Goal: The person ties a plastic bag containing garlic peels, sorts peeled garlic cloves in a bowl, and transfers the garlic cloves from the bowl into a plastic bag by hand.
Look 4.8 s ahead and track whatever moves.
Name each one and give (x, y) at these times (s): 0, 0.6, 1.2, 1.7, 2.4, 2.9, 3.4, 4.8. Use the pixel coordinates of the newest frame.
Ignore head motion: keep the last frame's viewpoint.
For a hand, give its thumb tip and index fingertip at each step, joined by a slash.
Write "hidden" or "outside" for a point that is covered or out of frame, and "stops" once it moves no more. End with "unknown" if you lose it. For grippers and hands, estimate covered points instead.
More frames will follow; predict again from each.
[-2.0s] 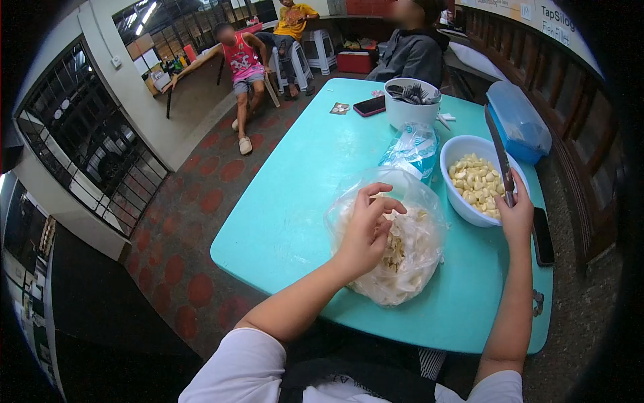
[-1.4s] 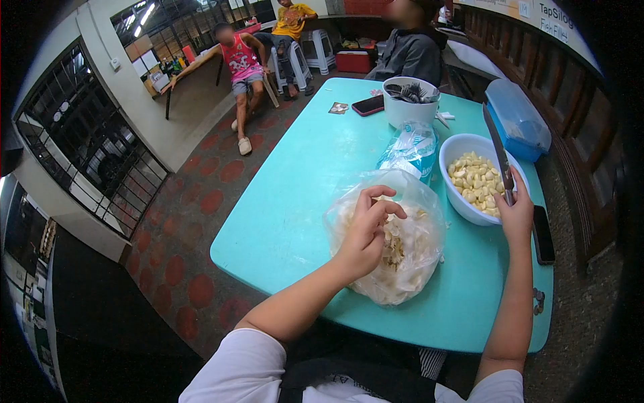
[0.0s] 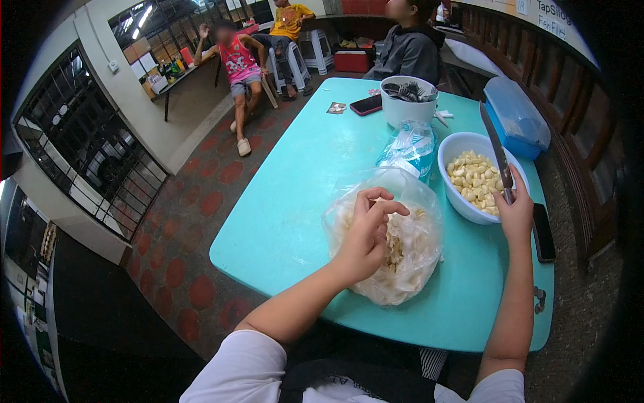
steel kitchen knife: (499, 156) (554, 173) (528, 259) (520, 267) stops
left hand: (381, 226)/(402, 214) (378, 225)/(392, 215) (380, 220)/(389, 210) (388, 223)/(396, 218) (392, 226)/(393, 225) (388, 218)/(392, 210) (382, 216)/(386, 210) (372, 208)/(370, 190)
right hand: (499, 194)/(511, 164) (545, 198)/(569, 167) (523, 288)/(545, 258) (491, 269)/(501, 245) (426, 194)/(423, 192) (440, 277)/(438, 264) (449, 290)/(444, 275) (402, 253)/(389, 249)

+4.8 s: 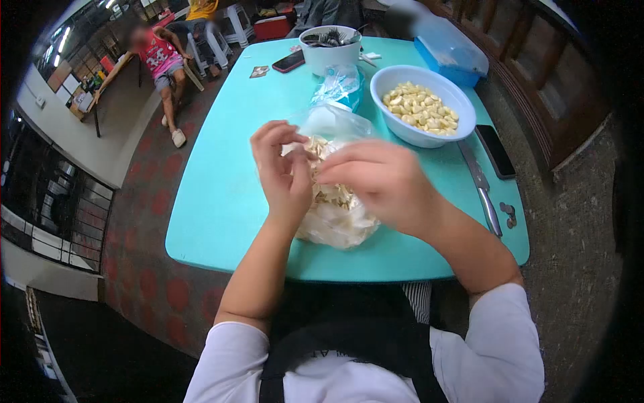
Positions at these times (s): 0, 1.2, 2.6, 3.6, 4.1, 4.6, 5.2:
clear plastic bag of garlic peels: (334, 207) (339, 187) (365, 251) (380, 252) (377, 255) (402, 245) (400, 224)
left hand: (305, 148)/(297, 128) (200, 124)/(224, 105) (397, 286)/(413, 279) (403, 278)/(404, 268) (412, 301)/(415, 297) (347, 278)/(344, 272) (419, 250)/(402, 195)
right hand: (345, 182)/(329, 179) (462, 110)/(466, 111) (416, 253)/(391, 241) (442, 243)/(448, 219) (423, 255)/(442, 244) (464, 229)/(479, 243) (402, 245)/(423, 205)

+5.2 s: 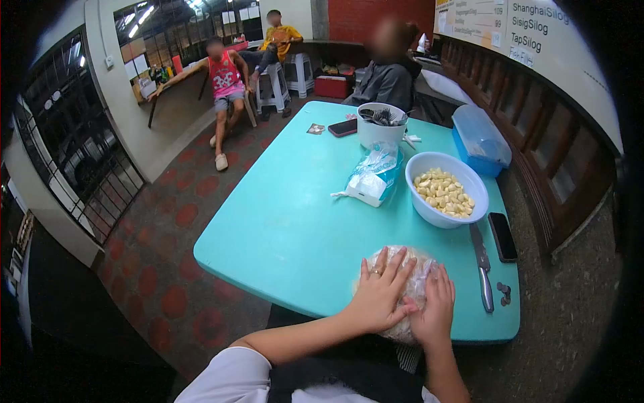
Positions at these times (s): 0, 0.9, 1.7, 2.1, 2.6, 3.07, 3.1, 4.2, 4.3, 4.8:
clear plastic bag of garlic peels: (404, 284) (402, 283) (401, 283) (401, 283) (402, 292) (397, 292) (396, 292) (396, 295) (392, 306) (292, 187)
left hand: (416, 306)/(411, 259) (410, 303)/(407, 266) (411, 302)/(407, 267) (411, 303)/(407, 266) (384, 296)/(392, 270) (390, 299)/(398, 298) (391, 298)/(398, 299) (396, 305)/(409, 290) (371, 286)/(382, 280) (284, 173)/(285, 167)
right hand: (403, 299)/(427, 271) (404, 299)/(423, 275) (403, 300)/(423, 276) (403, 299)/(423, 276) (417, 296)/(432, 274) (413, 289)/(418, 282) (412, 290)/(417, 283) (396, 310)/(388, 298) (410, 272)/(408, 253) (422, 230)/(430, 216)

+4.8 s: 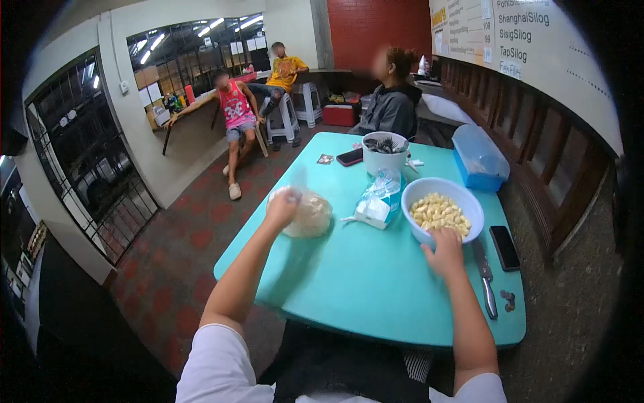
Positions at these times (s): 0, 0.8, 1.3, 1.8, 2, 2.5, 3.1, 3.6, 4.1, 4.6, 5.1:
light blue bowl of peeled garlic: (442, 213) (387, 268) (400, 267) (391, 265) (391, 264) (393, 261) (389, 257) (384, 251) (386, 276) stops
teal and white tissue pack: (380, 200) (380, 200) (380, 200) (380, 200) (379, 200) (371, 198) (367, 195) stops
left hand: (297, 201)/(298, 196) (325, 141)/(301, 118) (375, 218)/(384, 200) (376, 200)/(397, 200) (379, 212)/(383, 209) (380, 182)/(385, 172) (388, 273)/(391, 249) (394, 285)/(406, 253) (435, 259)/(444, 246) (421, 276)/(449, 253) (435, 249)/(444, 232)
right hand: (424, 247)/(431, 233) (370, 329)/(370, 316) (375, 323)/(382, 319) (372, 321)/(374, 314) (373, 322)/(374, 314) (382, 321)/(383, 314) (380, 320)/(381, 312) (403, 272)/(406, 270) (364, 203)/(364, 205) (325, 161)/(319, 158) (384, 84)/(376, 81)

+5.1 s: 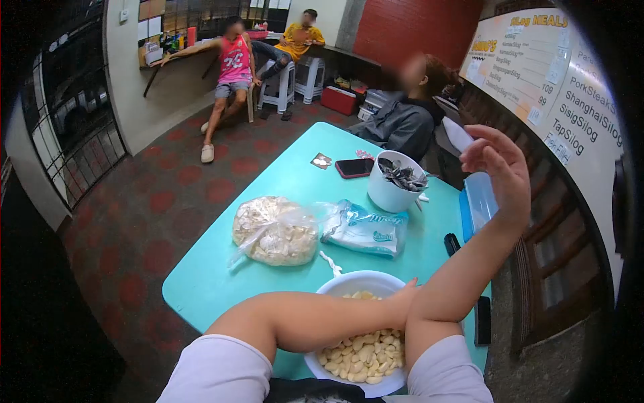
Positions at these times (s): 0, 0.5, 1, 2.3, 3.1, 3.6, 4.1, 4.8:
left hand: (426, 324)/(441, 306) (404, 331)/(421, 312) (403, 331)/(417, 313) (417, 324)/(425, 315) (414, 320)/(428, 313) (411, 321)/(419, 316) (404, 330)/(419, 311) (404, 336)/(418, 315)
right hand: (485, 148)/(466, 128) (474, 150)/(484, 140) (468, 153)/(488, 143) (463, 154)/(482, 139) (455, 145)/(479, 133) (488, 144)/(492, 128) (356, 379)/(337, 369) (339, 368)/(322, 335)

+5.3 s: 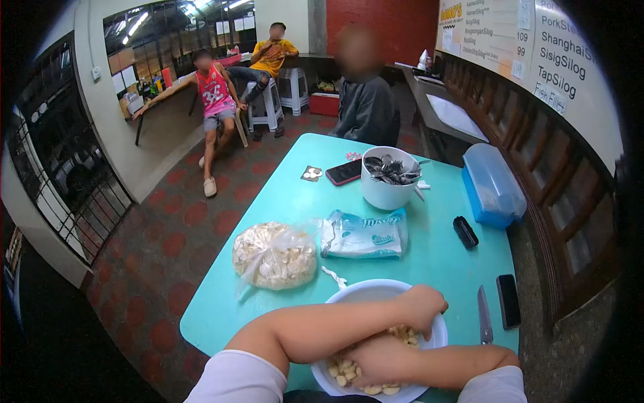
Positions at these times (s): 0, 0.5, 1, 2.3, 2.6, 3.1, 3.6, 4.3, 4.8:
light blue bowl of peeled garlic: (378, 343) (379, 343) (377, 342) (376, 342) (377, 342) (376, 342) (377, 341) (389, 332) (409, 317)
left hand: (421, 337)/(434, 314) (422, 337)/(435, 315) (427, 335)/(437, 315) (429, 336)/(437, 315) (429, 336)/(437, 315) (428, 336)/(436, 315) (429, 334)/(438, 315) (437, 314)/(446, 289) (453, 300)/(457, 275)
right hand: (355, 384)/(336, 356) (367, 377)/(347, 361) (371, 379)/(347, 360) (372, 388)/(359, 381) (377, 371)/(361, 366) (368, 365)/(361, 357) (370, 365)/(369, 356) (386, 346)/(385, 337) (402, 315)/(398, 291)

